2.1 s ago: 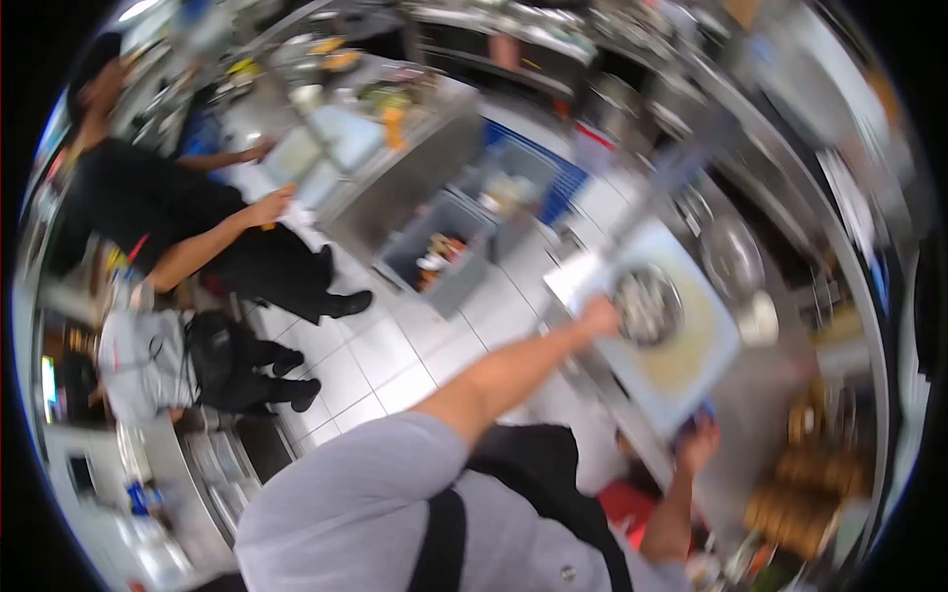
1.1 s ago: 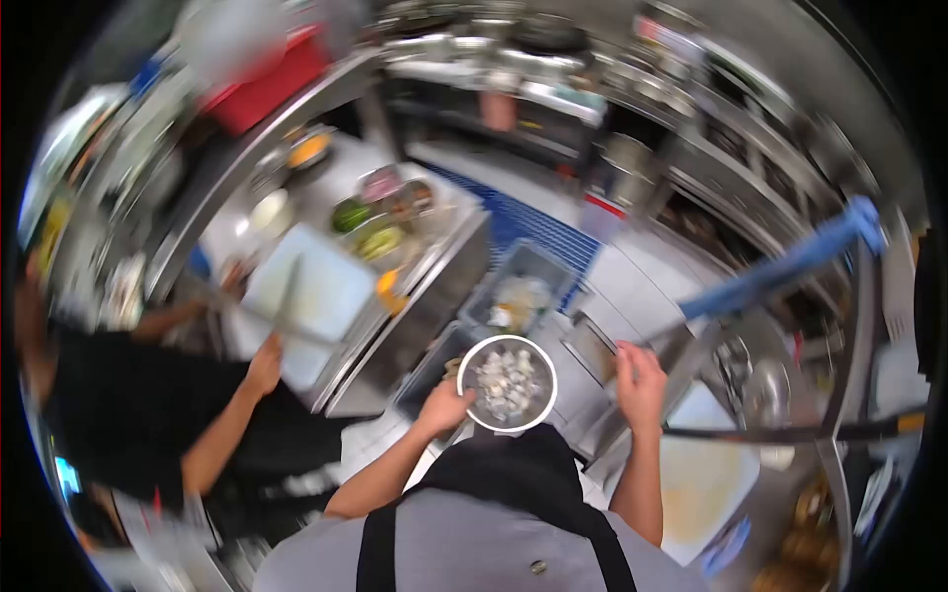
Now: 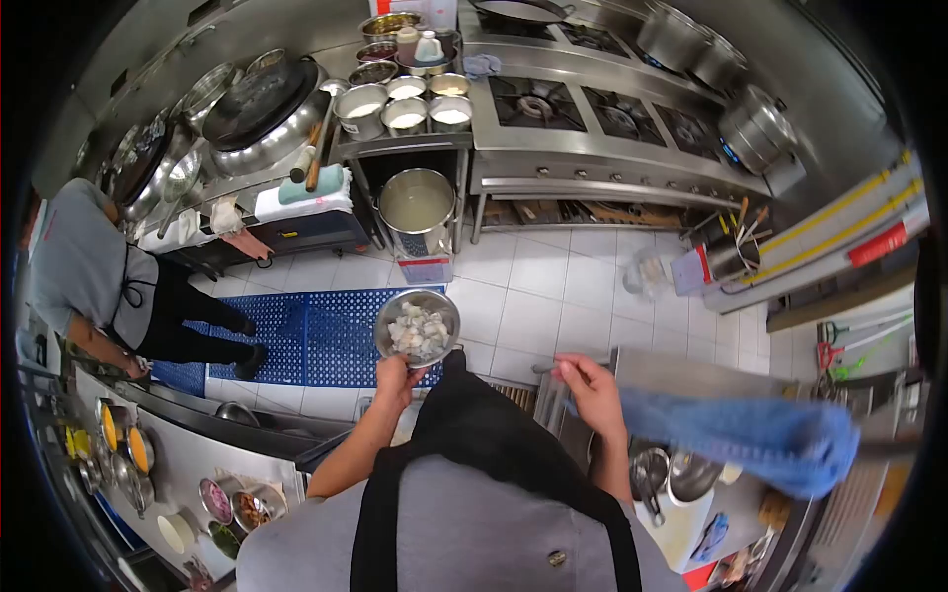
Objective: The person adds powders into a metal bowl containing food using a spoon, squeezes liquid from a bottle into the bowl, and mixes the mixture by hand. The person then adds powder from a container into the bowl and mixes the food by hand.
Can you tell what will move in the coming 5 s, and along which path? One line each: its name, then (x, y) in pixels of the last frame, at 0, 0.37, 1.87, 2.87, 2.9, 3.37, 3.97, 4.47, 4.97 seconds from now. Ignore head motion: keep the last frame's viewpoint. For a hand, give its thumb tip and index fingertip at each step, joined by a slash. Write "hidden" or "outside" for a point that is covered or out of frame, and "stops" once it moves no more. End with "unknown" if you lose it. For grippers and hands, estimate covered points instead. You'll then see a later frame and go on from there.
metal bowl of shrimp: (416, 327) (370, 245) (372, 155) (390, 146) (391, 146) (395, 142) (404, 139) stops
small metal spoon: hidden hidden (405, 101) (461, 88) (460, 89) (459, 94) (477, 84) stops
left hand: (408, 357)/(408, 345) (368, 277)/(366, 271) (366, 180)/(359, 181) (375, 169)/(374, 170) (376, 169)/(375, 170) (380, 164)/(377, 165) (387, 161)/(385, 161) stops
right hand: (564, 366)/(557, 360) (477, 156)/(481, 150) (413, 94)/(413, 98) (471, 85)/(469, 86) (469, 86)/(467, 87) (466, 88)/(465, 93) (489, 74)/(485, 82) (479, 84)/(476, 90) (488, 78)/(483, 86)

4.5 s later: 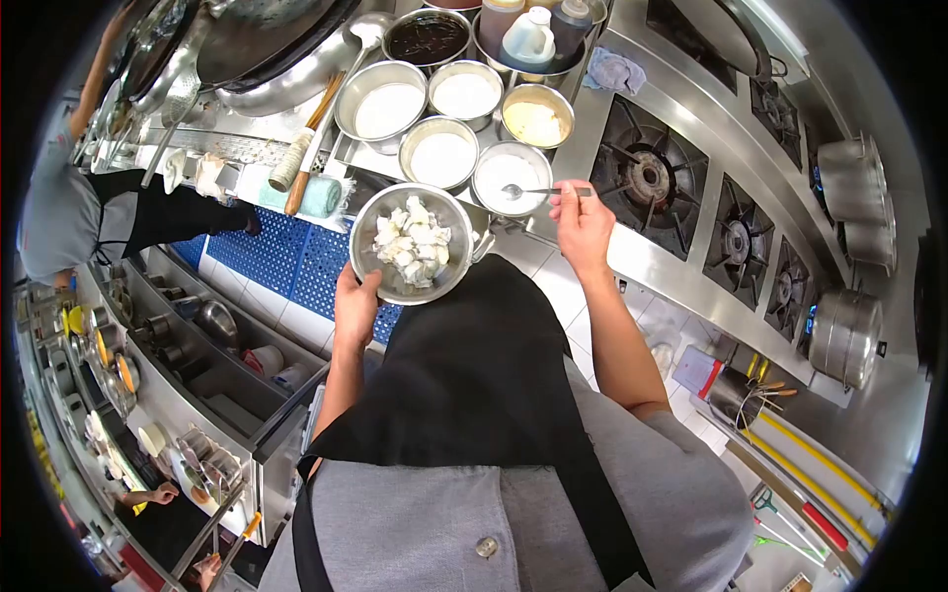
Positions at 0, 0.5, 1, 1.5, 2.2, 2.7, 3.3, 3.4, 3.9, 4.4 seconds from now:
metal bowl of shrimp: (410, 243) (413, 247) (419, 244) (407, 247) (418, 245) (414, 245) (383, 367) (398, 392) (409, 458) (441, 534)
small metal spoon: (545, 191) (558, 189) (586, 127) (546, 119) (574, 119) (572, 131) (531, 172) (531, 172) hidden hidden
left hand: (378, 270)/(378, 252) (381, 276)/(380, 258) (387, 272)/(385, 254) (376, 276)/(376, 258) (383, 272)/(384, 258) (380, 275)/(380, 259) (408, 393)/(397, 386) (424, 411)/(415, 404) (440, 466)/(434, 459) (467, 534)/(458, 532)
right hand: (571, 185)/(562, 188) (594, 180)/(578, 184) (606, 133)/(602, 127) (559, 111)/(556, 116) (604, 110)/(589, 116) (588, 129)/(582, 127) (582, 111)/(589, 103) (566, 97)/(572, 90) (408, 471)/(401, 464) outside

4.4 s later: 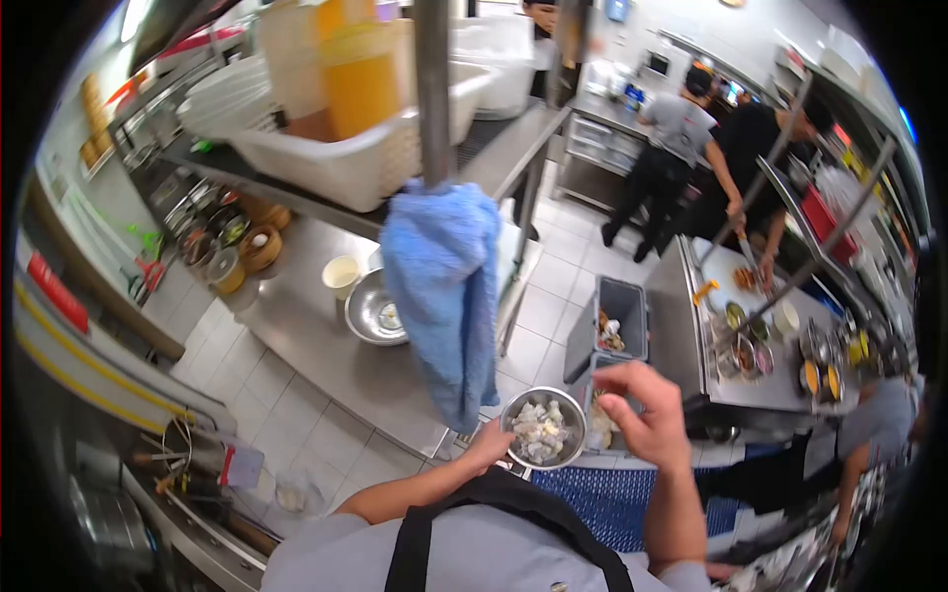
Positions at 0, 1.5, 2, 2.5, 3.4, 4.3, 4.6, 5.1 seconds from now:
metal bowl of shrimp: (542, 428) (550, 403) (577, 377) (570, 362) (569, 361) (554, 382) (548, 373) (566, 350)
squeeze bottle with brown liquid: (296, 71) (652, 298) (650, 360) (642, 339) (662, 328) hidden hidden hidden
squeeze bottle with pale yellow liquid: hidden hidden hidden hidden hidden (431, 13) outside (657, 337)
left hand: (514, 437)/(519, 423) (518, 420)/(519, 409) (550, 388)/(553, 379) (543, 375)/(545, 364) (541, 377)/(546, 368) (536, 387)/(540, 380) (542, 382)/(542, 381) (535, 359)/(539, 351)
right hand: (602, 403)/(604, 383) (649, 306)/(633, 276) (659, 366)/(659, 347) (653, 348)/(656, 335) (670, 348)/(672, 325) (418, 32)/(453, 22) outside (650, 346)/(653, 326)

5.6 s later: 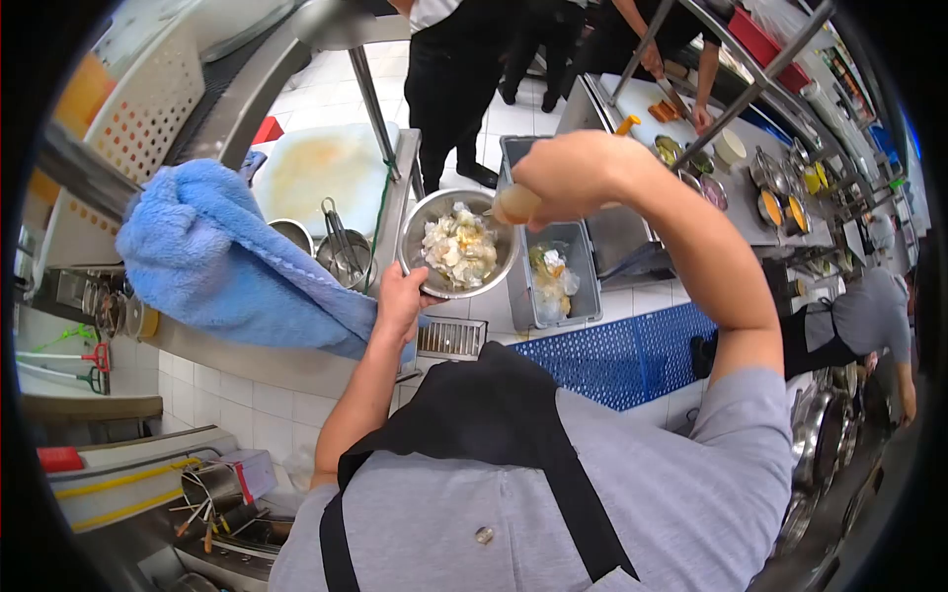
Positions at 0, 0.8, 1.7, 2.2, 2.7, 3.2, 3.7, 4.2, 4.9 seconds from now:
metal bowl of shrimp: (459, 243) (467, 260) (458, 266) (458, 285) (451, 246) (443, 120) (443, 122) (372, 127) (366, 148)
squeeze bottle with pale yellow liquid: (533, 198) (530, 176) hidden hidden hidden hidden hidden hidden hidden
left hand: (425, 270)/(431, 255) (436, 285)/(443, 268) (431, 296)/(435, 281) (433, 306)/(437, 293) (430, 268)/(431, 258) (439, 141)/(435, 137) (434, 133)/(427, 130) (365, 134)/(361, 134) (362, 157)/(359, 161)
right hand: (546, 236)/(549, 207) (543, 196)/(552, 167) unknown

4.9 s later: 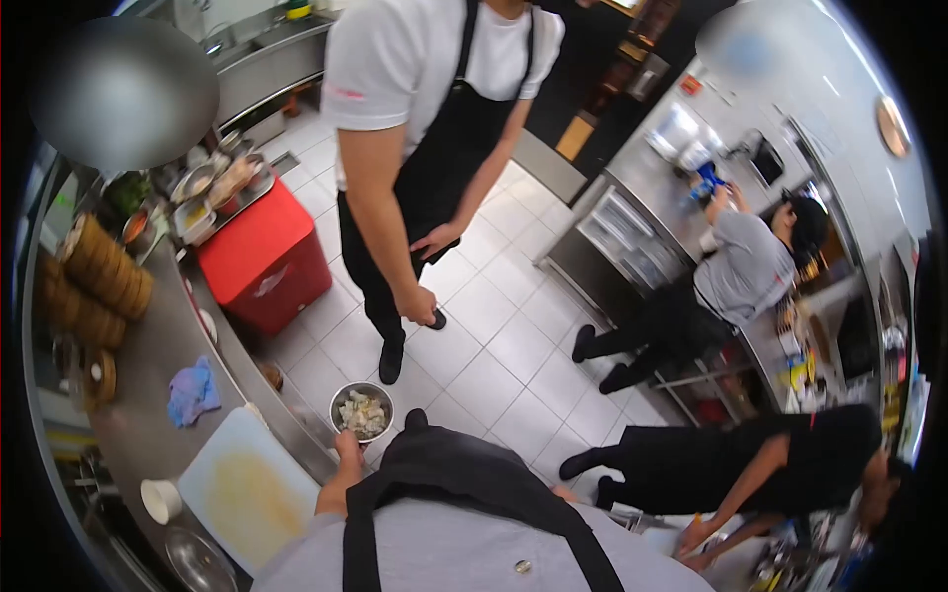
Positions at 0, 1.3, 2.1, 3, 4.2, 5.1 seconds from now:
metal bowl of shrimp: (361, 411) (280, 365) (296, 205) (340, 132) (377, 59) (282, 50)
left hand: (347, 429)/(345, 421) (276, 392)/(266, 382) (284, 224)/(284, 217) (320, 141)/(327, 137) (363, 64)/(367, 64) (276, 56)/(274, 57)
right hand: (539, 494)/(542, 494) (263, 318)/(261, 317) (295, 218)/(281, 206) (329, 140)/(336, 127) (375, 60)/(370, 58) (281, 54)/(276, 53)

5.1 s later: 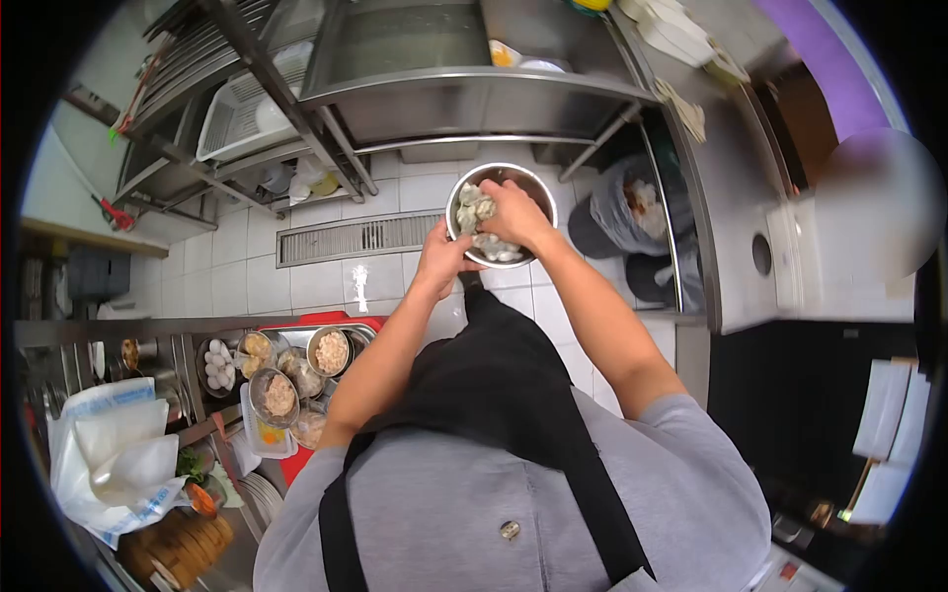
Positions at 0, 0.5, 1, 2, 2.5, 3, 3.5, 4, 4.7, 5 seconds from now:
metal bowl of shrimp: (501, 215) (376, 132) (261, 179) (265, 214) (322, 258) (375, 235) (396, 246) (379, 278) (376, 274) (370, 262)
left hand: (472, 238)/(471, 216) (365, 160)/(356, 148) (263, 206)/(251, 205) (277, 236)/(264, 243) (327, 290)/(311, 276) (376, 274)/(354, 257) (391, 284)/(375, 261) (379, 308)/(361, 287) (364, 313)/(352, 292) (356, 304)/(348, 281)
right hand: (490, 223)/(485, 194) (381, 148)/(358, 134) (272, 195)/(250, 192) (269, 213)/(246, 226) (333, 265)/(305, 262) (384, 255)/(347, 230) (393, 264)/(366, 247) (378, 286)/(356, 276) (365, 281)/(359, 271) (361, 283)/(361, 272)

